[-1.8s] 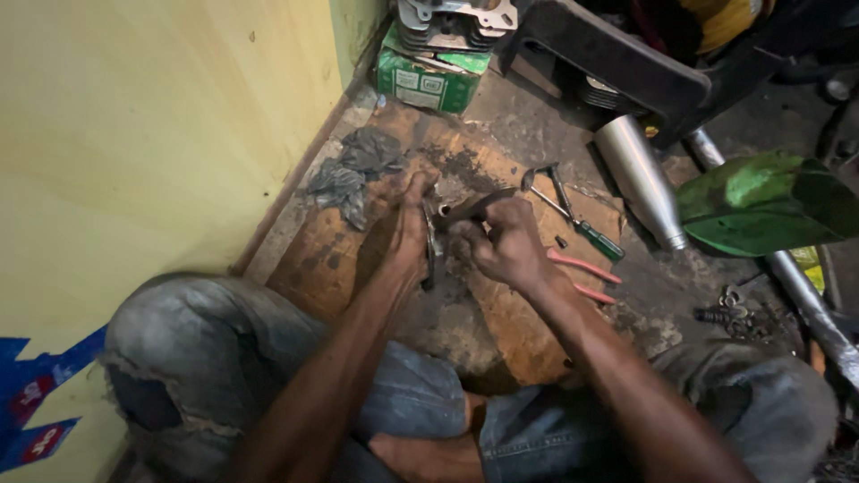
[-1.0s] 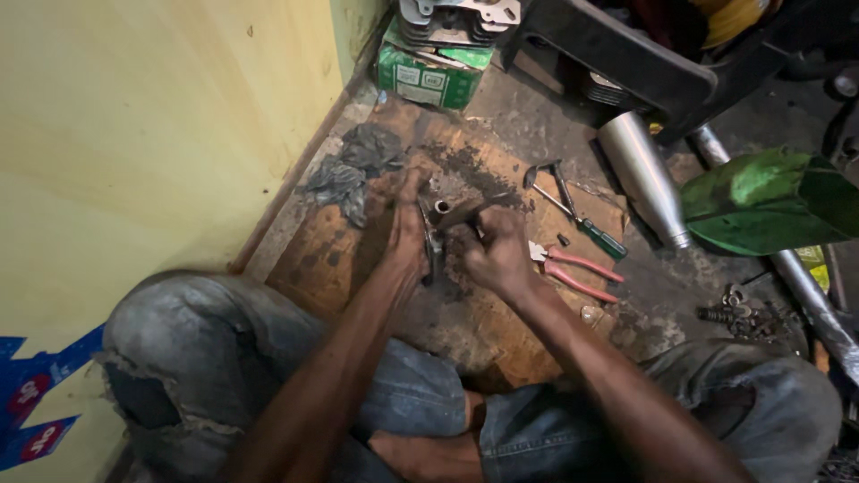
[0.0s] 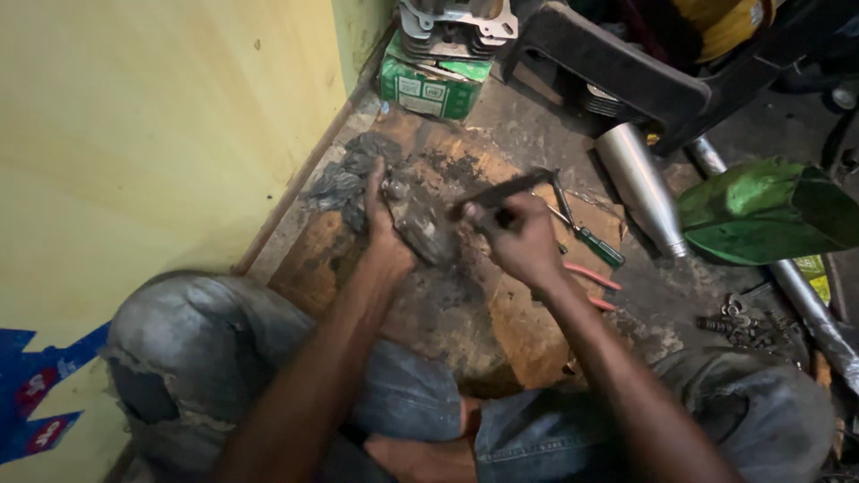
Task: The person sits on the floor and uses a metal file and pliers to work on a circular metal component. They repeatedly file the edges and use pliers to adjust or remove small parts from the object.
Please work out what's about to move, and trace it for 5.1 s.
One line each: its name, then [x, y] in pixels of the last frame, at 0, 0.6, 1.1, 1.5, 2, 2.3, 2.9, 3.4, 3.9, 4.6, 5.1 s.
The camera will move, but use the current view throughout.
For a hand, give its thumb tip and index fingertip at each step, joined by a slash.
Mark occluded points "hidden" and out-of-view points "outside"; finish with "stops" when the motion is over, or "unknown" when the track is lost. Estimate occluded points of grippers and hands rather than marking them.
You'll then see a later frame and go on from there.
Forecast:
round grimy metal engine cover: [419, 220] [409, 208] [397, 192] [399, 204] [398, 206] [412, 206] [404, 201] [397, 203] [414, 197] [416, 210] [407, 202]
flat metal file blade: [502, 192] [488, 229] [501, 224] [454, 239] [454, 246] [439, 231] [449, 242] [469, 242] [444, 240] [443, 240] [448, 248]
left hand: [377, 157]/[410, 177] [359, 175]/[407, 165] [339, 170]/[383, 151] [352, 167]/[387, 150] [356, 160]/[397, 146] [375, 177]/[418, 169] [361, 162]/[407, 152] [346, 159]/[392, 148] [385, 157]/[419, 156] [379, 162]/[410, 180] [376, 153]/[403, 164]
right hand: [470, 212]/[464, 208] [481, 222]/[485, 190] [501, 226]/[518, 210] [461, 257]/[453, 230] [461, 265]/[454, 239] [446, 253]/[438, 226] [460, 262]/[446, 232] [478, 262]/[469, 231] [458, 261]/[448, 229] [452, 263]/[444, 227] [455, 262]/[446, 234]

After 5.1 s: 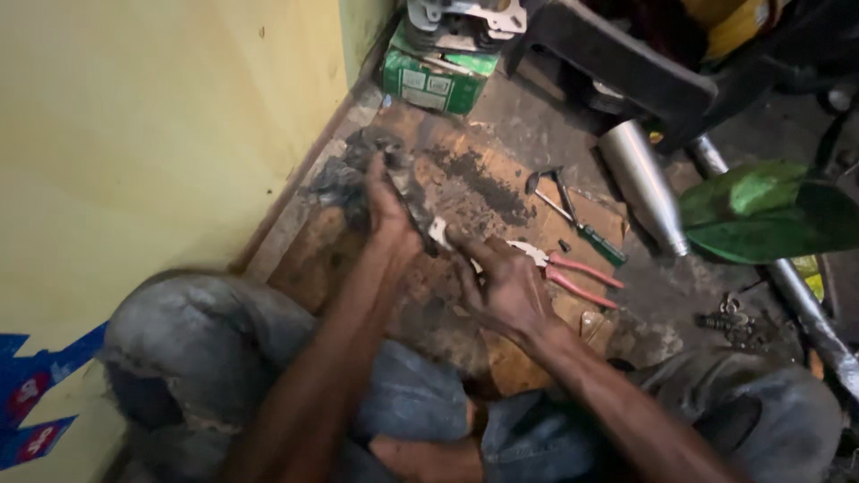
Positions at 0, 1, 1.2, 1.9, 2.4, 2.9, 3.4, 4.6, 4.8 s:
round grimy metal engine cover: [409, 199] [416, 219] [423, 215] [412, 208] [415, 206] [412, 203] [411, 204] [397, 193] [399, 196]
left hand: [377, 148]/[406, 160] [387, 164]/[415, 171] [394, 167]/[418, 170] [389, 160]/[409, 171] [389, 174]/[417, 172] [377, 152]/[411, 159] [372, 165]/[401, 171] [341, 162]/[388, 139] [345, 165]/[405, 151]

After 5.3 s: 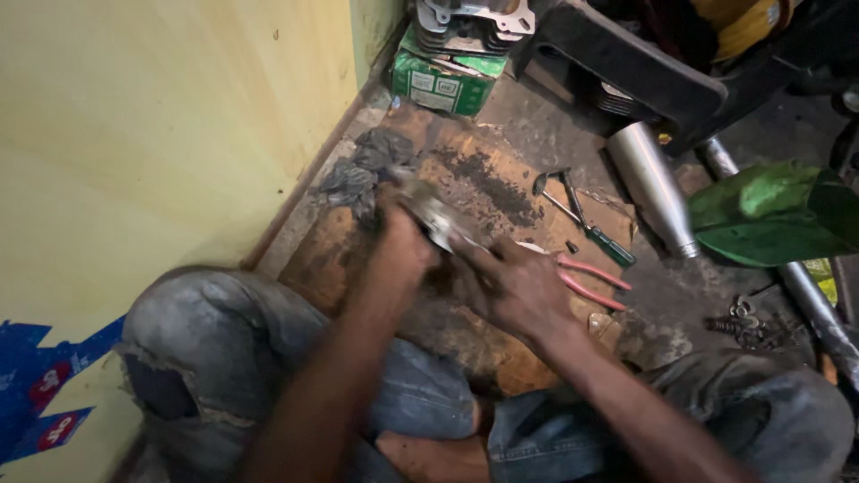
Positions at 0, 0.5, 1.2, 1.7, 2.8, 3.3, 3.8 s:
flat metal file blade: [456, 248] [463, 248] [478, 245] [473, 250] [472, 260] stops
left hand: [376, 185]/[434, 181] [375, 180]/[434, 179] [358, 172]/[423, 175] [368, 161]/[407, 162] [373, 163]/[414, 163] [373, 159]/[416, 159] [379, 164]/[423, 162]
right hand: [461, 272]/[454, 240] [466, 263]/[460, 241] [476, 256]/[475, 234] [471, 264]/[467, 242] [476, 275]/[469, 253] [472, 270]/[465, 252] [475, 267]/[461, 253]

